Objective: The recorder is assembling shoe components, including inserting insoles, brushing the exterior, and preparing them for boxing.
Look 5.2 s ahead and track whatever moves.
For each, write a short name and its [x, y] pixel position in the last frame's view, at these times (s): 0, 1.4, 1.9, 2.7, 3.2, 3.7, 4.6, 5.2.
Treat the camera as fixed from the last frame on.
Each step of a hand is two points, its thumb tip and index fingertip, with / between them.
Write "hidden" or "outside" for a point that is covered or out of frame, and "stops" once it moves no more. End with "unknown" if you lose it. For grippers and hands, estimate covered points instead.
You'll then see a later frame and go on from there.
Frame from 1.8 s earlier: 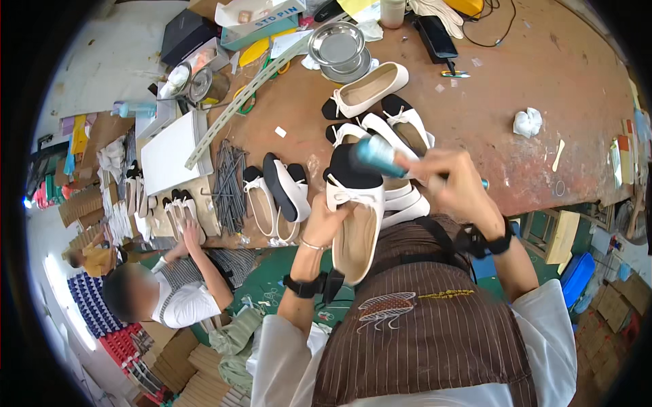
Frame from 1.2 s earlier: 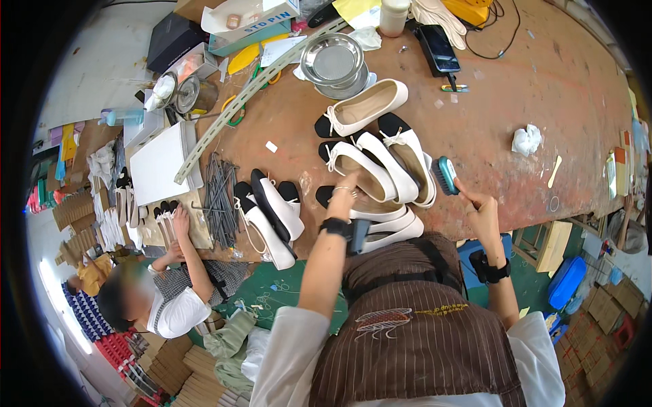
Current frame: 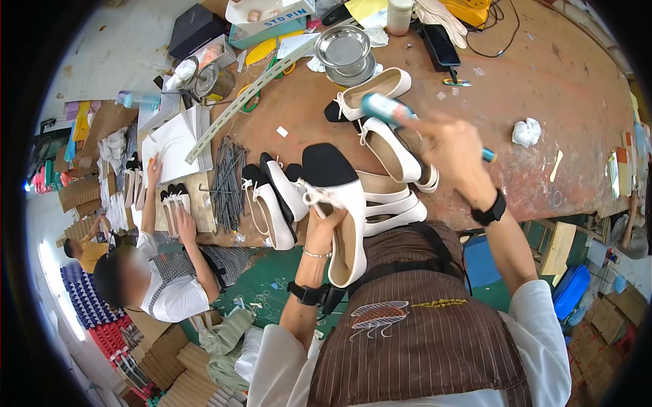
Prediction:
teal shoe brush: [413, 122] [454, 137] [381, 189] [380, 169] [419, 167] [439, 165] [384, 185] [416, 137]
white flat with black toe: [338, 212] hidden [307, 161] stops
white flat with black toe: [369, 93] [333, 158] [358, 210] [343, 216] [285, 213] [265, 190] stops
white flat with black toe: [390, 150] [390, 150] [390, 150] [390, 150] [390, 150] [382, 148] [348, 205] [344, 212]
left hand: [344, 207]/[337, 195] [325, 150]/[319, 142] [335, 203]/[327, 185] [340, 202]/[338, 191] [279, 201]/[273, 193] [378, 146]/[377, 150] [333, 192]/[328, 172] [337, 207]/[335, 189]
right hand: [425, 150]/[397, 134] [467, 154]/[458, 132] [415, 181]/[387, 168] [413, 171]/[385, 158] [429, 173]/[417, 161] [448, 176]/[443, 158] [411, 170]/[390, 162] [429, 158]/[413, 141]

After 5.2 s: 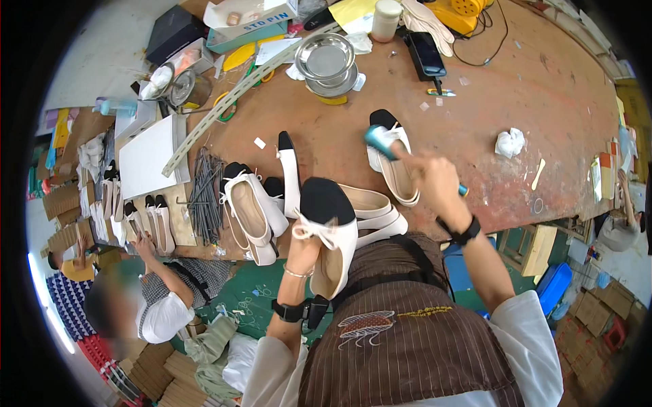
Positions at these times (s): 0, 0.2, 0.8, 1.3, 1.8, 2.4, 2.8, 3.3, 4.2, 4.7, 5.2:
teal shoe brush: [403, 155] [420, 146] [365, 203] [413, 167] [398, 171] [409, 162] [405, 181] [420, 139] [388, 162] [384, 153] [378, 183]
white flat with black toe: [329, 236] [284, 191] [271, 183] stops
white flat with black toe: [373, 158] [373, 158] [340, 190] [343, 231] [326, 243] [235, 221] [222, 256] [222, 256] [222, 256] hidden hidden
white flat with black toe: [395, 163] [395, 163] [395, 163] [395, 163] [395, 163] [395, 163] [370, 186] [361, 220] [245, 238] [238, 251] [209, 229]
left hand: [320, 226]/[318, 207] [277, 183]/[270, 174] [332, 193]/[333, 179] [337, 223]/[321, 196] [333, 236]/[327, 213] [225, 207]/[211, 200] [365, 177]/[355, 161] [350, 226]/[345, 197] [236, 241]/[234, 234] [231, 255]/[229, 254] [204, 226]/[202, 223]
right hand: [416, 176]/[400, 159] [415, 156]/[424, 132] [376, 215]/[377, 193] [413, 193]/[392, 172] [408, 190]/[389, 169] [412, 178]/[418, 167] [399, 199]/[401, 195] [431, 175]/[405, 154] [396, 167]/[391, 145] [394, 160]/[388, 150] [384, 189]/[388, 183]

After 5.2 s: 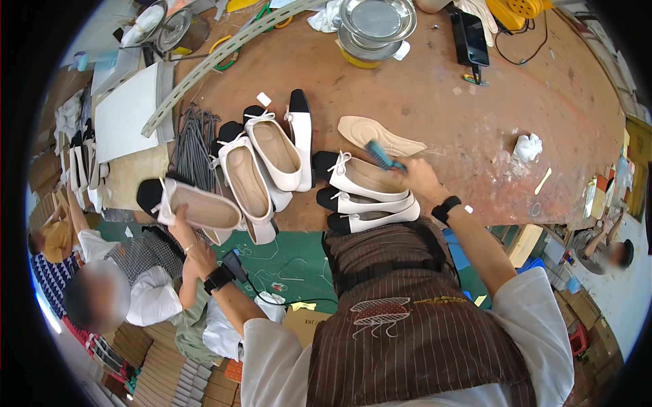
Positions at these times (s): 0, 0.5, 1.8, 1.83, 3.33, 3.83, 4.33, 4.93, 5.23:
teal shoe brush: [391, 162] [417, 171] [442, 179] [414, 216] [454, 191] [454, 155] [438, 133] [397, 187] [423, 183]
white flat with black toe: [193, 206] [273, 124] [266, 116] stops
white flat with black toe: [363, 176] [385, 164] [346, 253] [346, 257] [232, 182] [232, 182] [232, 182] [232, 182] hidden
white flat with black toe: [366, 201] [366, 201] [366, 201] [366, 201] [355, 185] [340, 216] [336, 237] [235, 156] [252, 181]
white flat with black toe: [374, 219] [374, 219] [374, 219] [374, 219] [374, 219] [374, 219] [374, 219] [374, 219] [372, 165]
left hand: [186, 202]/[183, 196] [289, 148]/[242, 133] [344, 248]/[346, 221] [343, 251]/[347, 222] [357, 192]/[336, 166] [340, 216]/[328, 189] [337, 240]/[334, 209] [261, 158]/[214, 150] [375, 191]/[358, 159]
right hand: [398, 170]/[401, 163] [416, 186]/[417, 180] [457, 220]/[428, 215] [455, 223]/[426, 218] [457, 231]/[461, 208] [460, 200]/[435, 176] [448, 154]/[430, 133] [413, 195]/[407, 190] [421, 206]/[422, 204]

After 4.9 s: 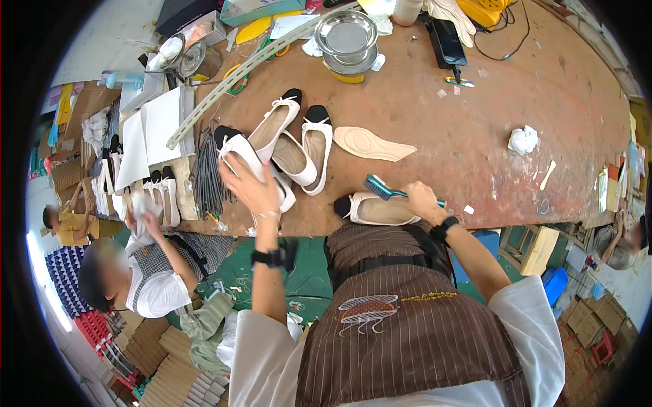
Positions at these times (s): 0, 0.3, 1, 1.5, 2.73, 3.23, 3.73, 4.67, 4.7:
teal shoe brush: [395, 192] [406, 178] [359, 197] [392, 119] [429, 119] stops
white flat with black toe: [242, 159] [255, 178] [255, 178] [255, 178] [255, 178] hidden hidden hidden hidden
white flat with black toe: [379, 209] [365, 171] [344, 189] [326, 208] [236, 154] hidden hidden hidden hidden
beige insole: [374, 144] [374, 144] [374, 144] [374, 144] [365, 148] [380, 145] [451, 241] [429, 370] [427, 369]
left hand: [265, 163]/[226, 154] [354, 183]/[345, 160] [348, 203]/[332, 174] [326, 225]/[331, 194] [225, 153]/[200, 140] [339, 168]/[330, 147] [411, 248]/[412, 239] [433, 366]/[437, 360] [433, 365]/[437, 359]
right hand: [410, 199]/[405, 194] [405, 199]/[407, 198] [398, 178]/[363, 172] [418, 129]/[384, 103] [396, 156]/[395, 147] [376, 184]/[378, 174] [429, 257]/[430, 245] [428, 369]/[431, 367] [426, 368]/[429, 366]

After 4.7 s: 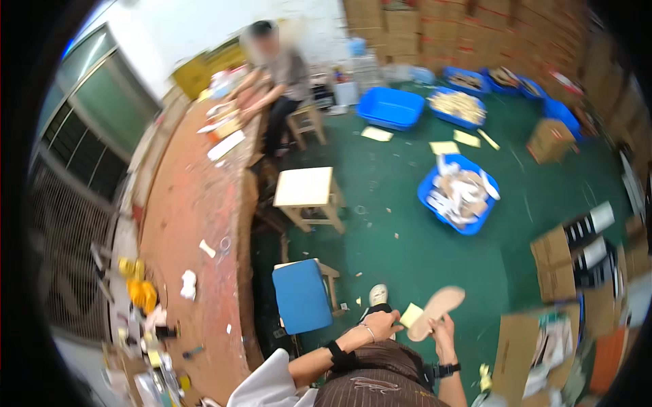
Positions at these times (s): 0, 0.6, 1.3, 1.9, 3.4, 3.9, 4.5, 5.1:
beige insole: [436, 312] [463, 203] hidden hidden hidden hidden hidden hidden
open orange shoe box: [224, 127] [224, 127] [224, 127] [224, 127] [193, 236] [213, 318] [224, 376] [211, 388]
open orange shoe box: hidden hidden [177, 220] [177, 220] [198, 221] [213, 281] [209, 341] [202, 346]
white pointed strap shoe: hidden [186, 222] [186, 222] [186, 222] [196, 246] [205, 314] [219, 376] [214, 380]
white pointed strap shoe: hidden hidden hidden hidden [223, 234] [238, 311] [248, 364] [236, 374]
white pointed strap shoe: hidden hidden [171, 219] [171, 219] [192, 218] [206, 276] [203, 335] [198, 340]
white pointed strap shoe: hidden hidden hidden hidden [195, 230] [209, 292] [207, 351] [197, 360]
left hand: [401, 328]/[395, 320] [354, 248]/[344, 248] [407, 308]/[396, 319] [329, 334]/[323, 343] [293, 287]/[292, 296] [436, 323]/[443, 331] [419, 358]/[423, 367] [250, 391]/[251, 390]
right hand: [429, 319]/[433, 310] [461, 204]/[460, 203] [408, 222]/[406, 223] [313, 226]/[311, 227] [219, 226]/[216, 226] [231, 300]/[229, 296] [232, 357]/[231, 353] [234, 361]/[222, 355]

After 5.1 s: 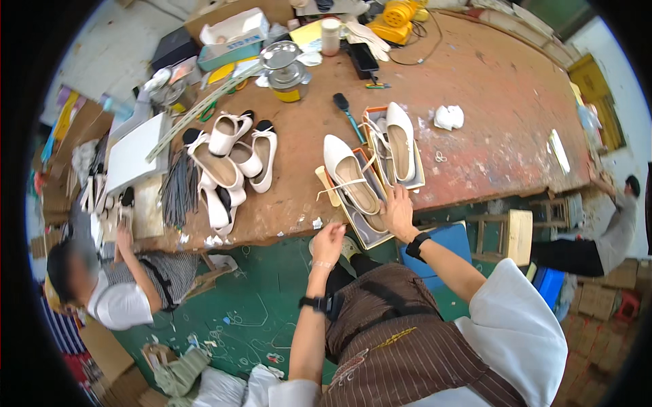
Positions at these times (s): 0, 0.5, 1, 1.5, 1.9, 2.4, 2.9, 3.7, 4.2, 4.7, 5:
open orange shoe box: [360, 200] [367, 199] [355, 186] [333, 166] [333, 166] [333, 166] [333, 166] [333, 166] [341, 144] [387, 118] [387, 118]
white pointed strap shoe: [349, 175] [352, 174] [327, 180] [301, 187] [289, 207] [300, 167] stops
white pointed strap shoe: [373, 218] [378, 215] [352, 188] [334, 169] [334, 169] [334, 169] [333, 165] [278, 198] [281, 207] [334, 168] [332, 176]
white pointed strap shoe: [400, 141] [403, 141] [403, 141] [399, 137] [405, 139] [406, 140] [404, 138] [303, 186] [326, 173] [368, 158] [361, 167]
left hand: [341, 229]/[339, 225] [362, 202]/[346, 198] [317, 208]/[327, 199] [297, 215]/[313, 209] [283, 238]/[279, 228] [327, 193]/[324, 187] [348, 194]/[346, 193] [301, 241]/[293, 244] [307, 246]/[300, 249] [353, 207]/[347, 207] [341, 208]/[332, 196]
right hand: [382, 203]/[389, 185] [398, 226]/[399, 215] [385, 210]/[383, 207] [388, 179]/[390, 171] [398, 174]/[402, 167] [403, 169]/[405, 168] [401, 170]/[404, 168] [322, 206]/[324, 203] [352, 187]/[357, 182] [377, 182]/[381, 182] [356, 200]/[368, 187]

